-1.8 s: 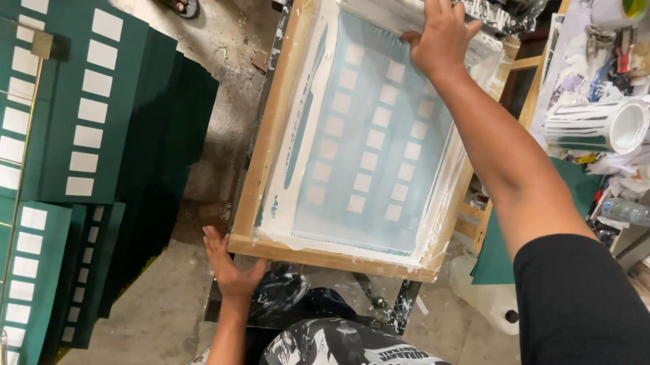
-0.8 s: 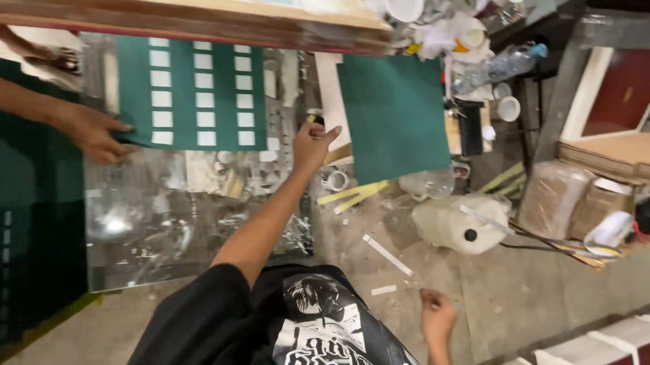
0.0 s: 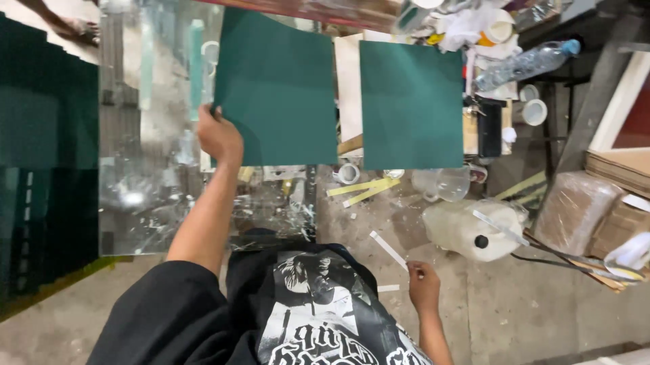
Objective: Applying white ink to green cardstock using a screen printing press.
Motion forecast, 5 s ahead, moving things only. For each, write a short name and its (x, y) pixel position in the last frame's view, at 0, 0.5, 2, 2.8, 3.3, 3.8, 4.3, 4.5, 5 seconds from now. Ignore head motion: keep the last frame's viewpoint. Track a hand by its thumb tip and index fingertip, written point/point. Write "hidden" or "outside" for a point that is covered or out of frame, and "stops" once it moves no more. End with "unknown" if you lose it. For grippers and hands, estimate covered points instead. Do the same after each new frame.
wooden screen printing frame: (315, 10) (315, 10) (339, 12) (191, 21) (191, 17) (192, 48) (195, 57) (199, 51) (200, 23)
ink-covered squeegee: hidden hidden hidden outside outside (97, 55) (129, 86) (99, 31) outside
green cardstock sheet: (276, 91) (210, 142) (182, 66) stops
left hand: (219, 109)/(214, 107) (224, 107)/(214, 100) (58, 88)/outside (147, 167)/(103, 139) (145, 160)/(107, 136) (159, 150)/(113, 129) (168, 146)/(115, 131) (164, 150)/(118, 135) (154, 170)/(113, 154)
right hand: (409, 267)/(411, 266) (364, 260)/(364, 257) (475, 152)/(478, 149) outside outside (241, 99)/(236, 87) (240, 127)/(241, 104) (239, 89)/(240, 68) outside

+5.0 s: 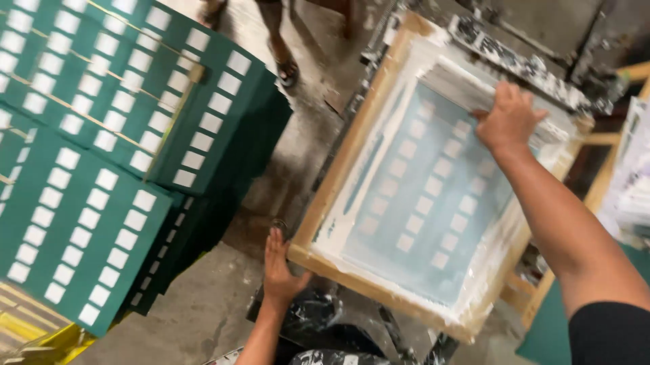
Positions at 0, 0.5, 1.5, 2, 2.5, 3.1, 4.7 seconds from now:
wooden screen printing frame: (439, 177) (443, 199) outside outside outside outside outside
ink-covered squeegee: (498, 103) (508, 119) outside outside outside hidden hidden
green cardstock sheet: (554, 330) (554, 321) (555, 308) (558, 282) (439, 278) hidden (397, 264)
left hand: (310, 261)/(286, 237) (317, 266)/(287, 238) (515, 273)/(481, 253) (489, 264)/(481, 247) (375, 246)/(382, 231) (405, 226)/(413, 198) (300, 258)/(187, 191)

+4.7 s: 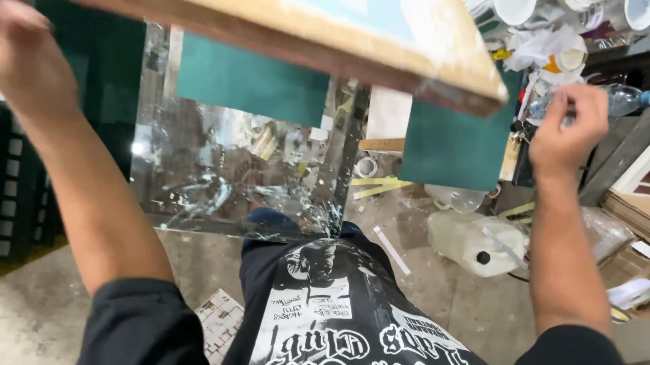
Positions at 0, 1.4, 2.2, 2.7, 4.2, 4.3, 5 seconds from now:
wooden screen printing frame: (335, 35) (288, 47) (301, 70) (304, 53) outside stops
ink-covered squeegee: hidden (249, 27) (260, 83) outside hidden hidden hidden
green cardstock sheet: (457, 142) (457, 142) (457, 142) (457, 142) (433, 118) (433, 118) (299, 86)
left hand: (127, 70)/outside (208, 151)/(164, 119) (218, 149)/(163, 125) (204, 163)/(161, 142) (392, 135)/(369, 124) (382, 131)/(368, 129) (227, 103)/(225, 97)
right hand: (559, 104)/(554, 100) (305, 77)/(301, 60) (300, 110)/(304, 90) outside (376, 311)/(380, 309) (373, 314)/(377, 313) (387, 246)/(390, 243)

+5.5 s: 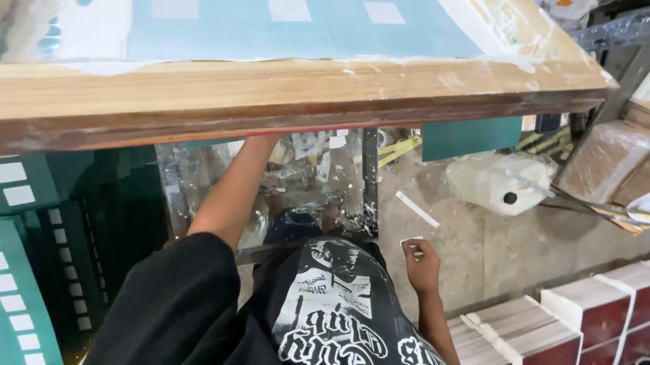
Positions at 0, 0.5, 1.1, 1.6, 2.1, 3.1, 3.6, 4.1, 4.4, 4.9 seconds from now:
wooden screen printing frame: (310, 56) (310, 56) (310, 56) (248, 69) (290, 58) (286, 63) (291, 71) (296, 59) (299, 59) (287, 37)
ink-covered squeegee: hidden hidden hidden hidden outside (302, 98) (305, 116) outside outside hidden
green cardstock sheet: (223, 142) (214, 126) (251, 88) stops
left hand: (291, 100)/(270, 74) (324, 122)/(319, 84) unknown
right hand: (405, 244)/(407, 243) (410, 264)/(413, 262) (430, 231)/(434, 226) outside outside (311, 98)/(300, 84) (298, 135)/(298, 112) (293, 11)/outside outside unknown

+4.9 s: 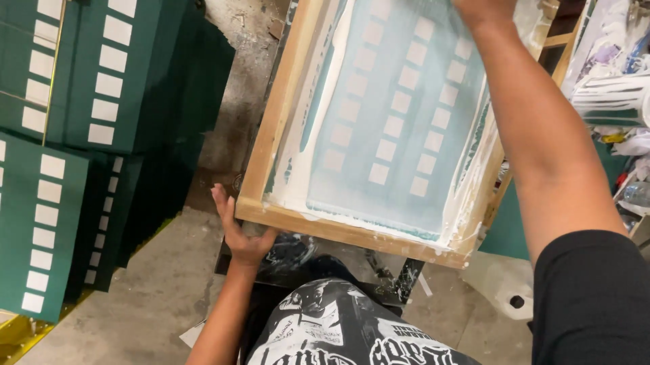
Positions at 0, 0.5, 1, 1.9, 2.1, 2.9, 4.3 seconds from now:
wooden screen printing frame: (391, 106) (559, 142) (497, 132) (406, 117) (406, 117) (406, 117) (362, 59)
green cardstock sheet: (506, 228) (506, 228) (524, 163) (331, 166) (328, 170) (285, 136) hidden
left hand: (285, 223)/(234, 201) (312, 157)/(182, 138) (457, 164)/(439, 156) (247, 127)/(235, 123) (318, 132)/(297, 106) (367, 170)/(379, 127) (257, 193)/(219, 162)

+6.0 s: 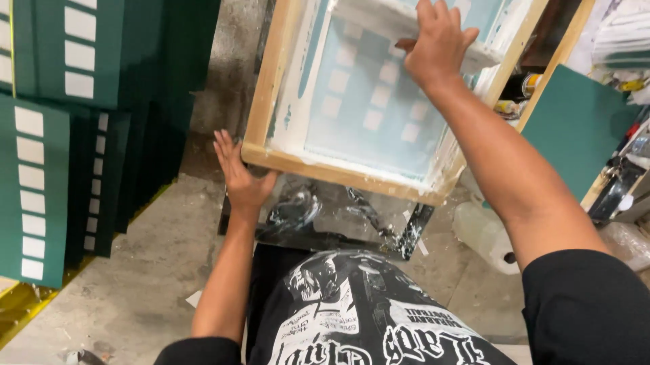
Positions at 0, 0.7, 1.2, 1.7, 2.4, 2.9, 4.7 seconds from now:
wooden screen printing frame: (381, 71) (378, 66) (452, 28) outside outside outside (384, 95)
ink-covered squeegee: (418, 28) outside hidden hidden hidden hidden hidden
green cardstock sheet: (574, 127) (574, 127) (574, 127) (527, 147) (457, 165) (335, 142) hidden
left hand: (276, 162)/(238, 141) (265, 179)/(225, 154) (301, 175)/(151, 57) (470, 139)/(448, 135) (386, 152)/(385, 144) (270, 93)/(255, 76) (275, 177)/(169, 152)
right hand: (406, 43)/(418, 16) outside (597, 190)/(606, 198) (439, 294)/(443, 294) (446, 267)/(453, 265) (421, 261)/(427, 259) unknown

